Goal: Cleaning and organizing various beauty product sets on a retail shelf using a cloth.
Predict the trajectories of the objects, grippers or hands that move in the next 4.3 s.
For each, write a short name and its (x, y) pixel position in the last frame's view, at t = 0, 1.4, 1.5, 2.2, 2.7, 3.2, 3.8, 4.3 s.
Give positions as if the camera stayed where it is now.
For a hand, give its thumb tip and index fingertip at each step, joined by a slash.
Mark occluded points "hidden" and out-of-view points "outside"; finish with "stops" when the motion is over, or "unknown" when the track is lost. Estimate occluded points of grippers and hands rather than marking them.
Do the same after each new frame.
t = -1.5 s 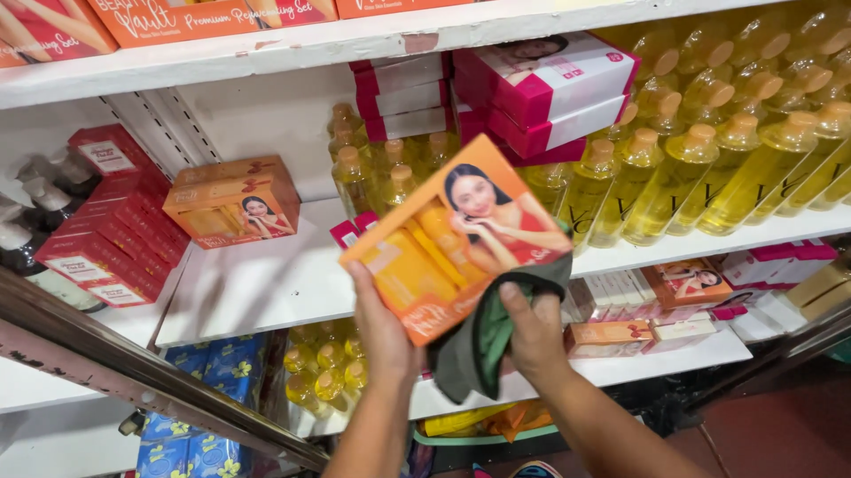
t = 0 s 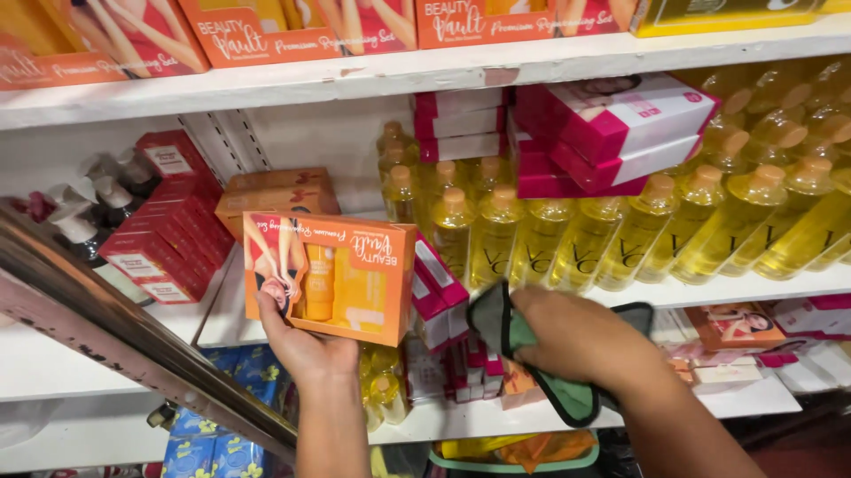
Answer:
orange Beauty Vault box: (330, 276) (300, 245) (282, 260) (263, 257) (271, 250) (271, 241) stops
green and gray cloth: (552, 352) (439, 293) (429, 288) stops
left hand: (256, 293)/(277, 281) (275, 243)/(260, 211) (307, 282)/(286, 232) (276, 280)/(207, 220) (278, 280)/(227, 265) (275, 269)/(223, 261) (268, 263)/(226, 263) (267, 263)/(225, 259)
right hand: (525, 356)/(520, 312) (370, 213)/(359, 174) (324, 263)/(311, 199) (289, 287)/(307, 253) (312, 269)/(324, 227) (312, 281)/(329, 237) (313, 281)/(326, 234) (313, 283)/(322, 246)

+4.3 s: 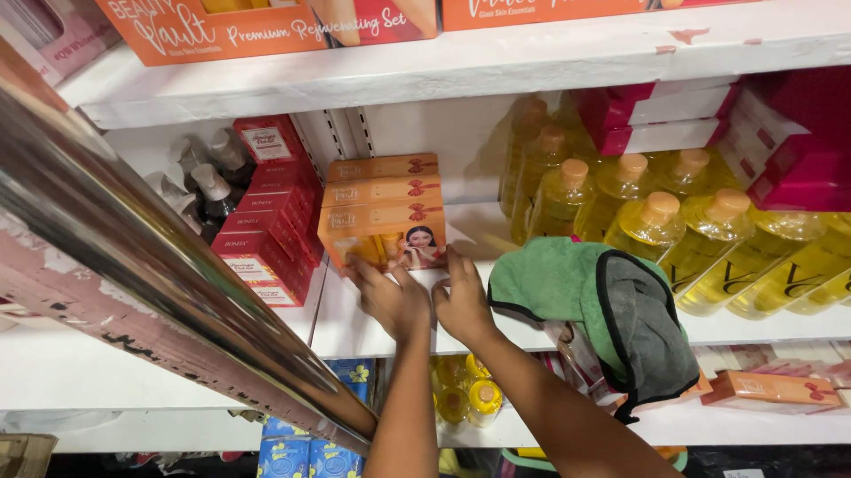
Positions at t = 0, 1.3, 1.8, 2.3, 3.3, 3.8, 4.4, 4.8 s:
left hand: (393, 262)/(348, 256) (463, 273)/(446, 236) (637, 288)/(618, 222) (835, 306)/(826, 235) outside outside outside outside
right hand: (440, 284)/(450, 243) (504, 311)/(493, 239) (658, 292)/(696, 229) (838, 317)/outside outside outside outside outside

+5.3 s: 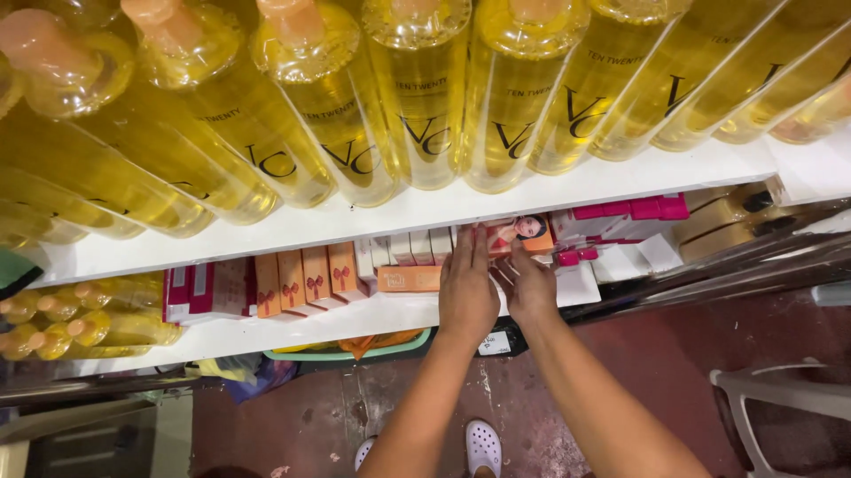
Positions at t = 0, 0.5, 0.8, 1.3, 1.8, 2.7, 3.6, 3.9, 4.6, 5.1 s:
orange Beauty Vault box: (512, 236) (494, 248) (458, 296) (289, 319) (9, 366) outside outside outside outside outside
green and gray cloth: (13, 270) (13, 270) (13, 270) (13, 270) (13, 270) (13, 270) (13, 270) outside outside outside
left hand: (482, 275)/(479, 228) (453, 253)/(418, 222) (383, 274)/(366, 260) (57, 373)/(71, 319) outside outside outside outside outside outside
right hand: (518, 242)/(513, 250) (517, 269)/(515, 273) (509, 311)/(501, 293) (309, 338)/(321, 273) outside outside outside outside outside outside

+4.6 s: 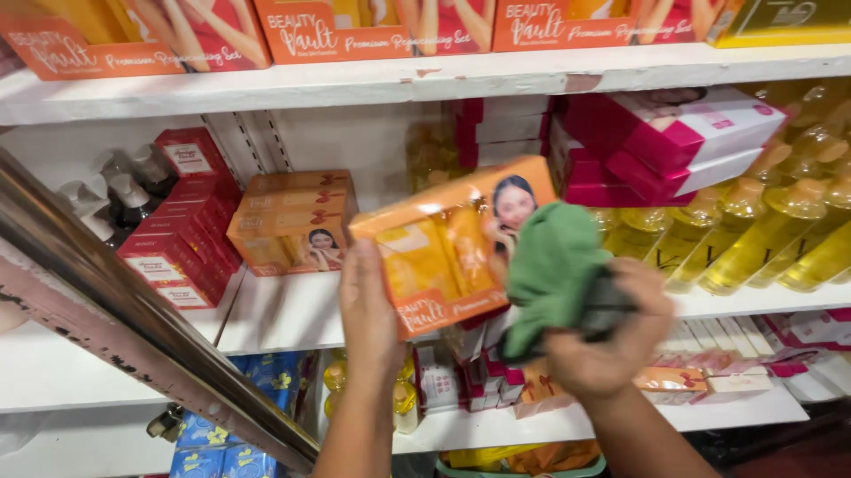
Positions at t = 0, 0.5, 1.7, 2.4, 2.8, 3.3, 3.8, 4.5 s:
orange Beauty Vault box: (455, 247) (540, 248) (547, 269) (577, 292) (603, 270) (617, 259) (579, 256) (546, 200)
green and gray cloth: (561, 281) (587, 272) (608, 272) (675, 273) (815, 248) (791, 246) (726, 211) (639, 272)
left hand: (360, 249)/(385, 236) (462, 243)/(478, 245) (484, 256)/(488, 250) (545, 277)/(525, 238) (515, 246)/(514, 218) (499, 235)/(543, 226) (469, 236)/(512, 220) (463, 278)/(482, 233)
right hand: (560, 314)/(620, 285) (547, 309)/(596, 263) (562, 313)/(611, 267) (668, 296)/(691, 205) (779, 290)/outside (795, 276)/(749, 224) (742, 254)/(712, 263) (600, 281)/(670, 215)

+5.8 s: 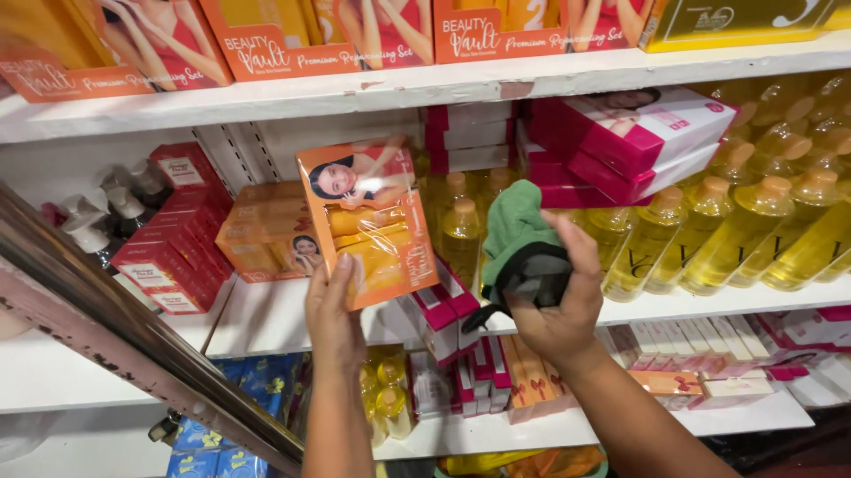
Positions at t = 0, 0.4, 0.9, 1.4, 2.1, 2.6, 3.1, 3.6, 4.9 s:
orange Beauty Vault box: (368, 222) (308, 209) (313, 240) (304, 262) (266, 261) (275, 263) (275, 265) (271, 265) (279, 267)
green and gray cloth: (523, 252) (438, 261) (458, 272) stops
left hand: (342, 259)/(347, 244) (291, 239)/(263, 235) (283, 279)/(251, 234) (268, 290)/(240, 239) (261, 267)/(211, 265) (282, 278)/(223, 277) (299, 283)/(244, 264) (316, 275)/(311, 245) (536, 290)/(532, 235)
right hand: (501, 277)/(555, 225) (434, 291)/(418, 236) (370, 238)/(382, 154) (339, 269)/(319, 225) (299, 268)/(300, 234) (319, 306)/(332, 257) (323, 309)/(331, 255) (320, 305)/(324, 253) (545, 289)/(564, 233)

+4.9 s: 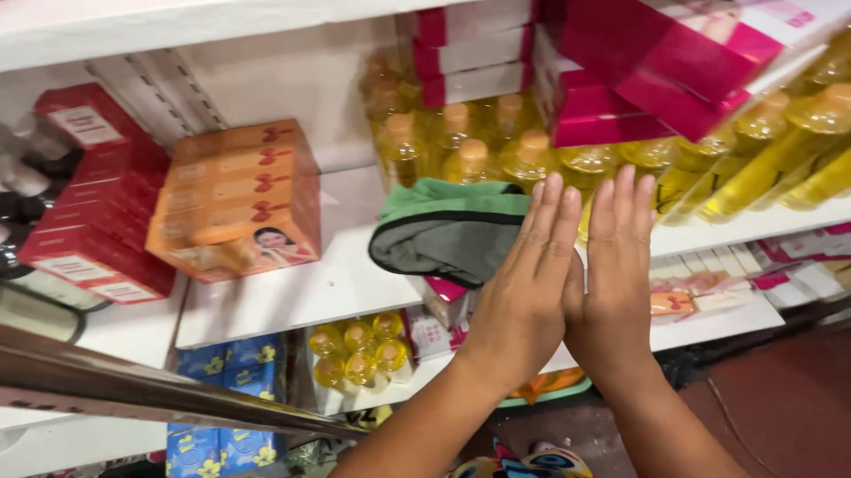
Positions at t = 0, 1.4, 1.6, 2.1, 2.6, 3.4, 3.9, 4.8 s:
orange Beauty Vault box: (669, 305) (669, 305) (669, 305) (669, 305) (657, 300) (652, 311) (708, 311) (655, 316)
left hand: (571, 258)/(570, 190) (724, 323)/(720, 262) (749, 330)/(741, 265) (750, 327)/(725, 274) (703, 331)/(678, 284) (669, 315)/(668, 292) (771, 335)/(745, 308) (791, 390)/(666, 310)
right hand: (574, 251)/(608, 182) (783, 315)/(809, 271) (821, 322)/(849, 282) (796, 321)/(811, 275) (724, 330)/(721, 292) (718, 317)/(708, 287) (811, 320)/(823, 268) (832, 347)/(813, 262)

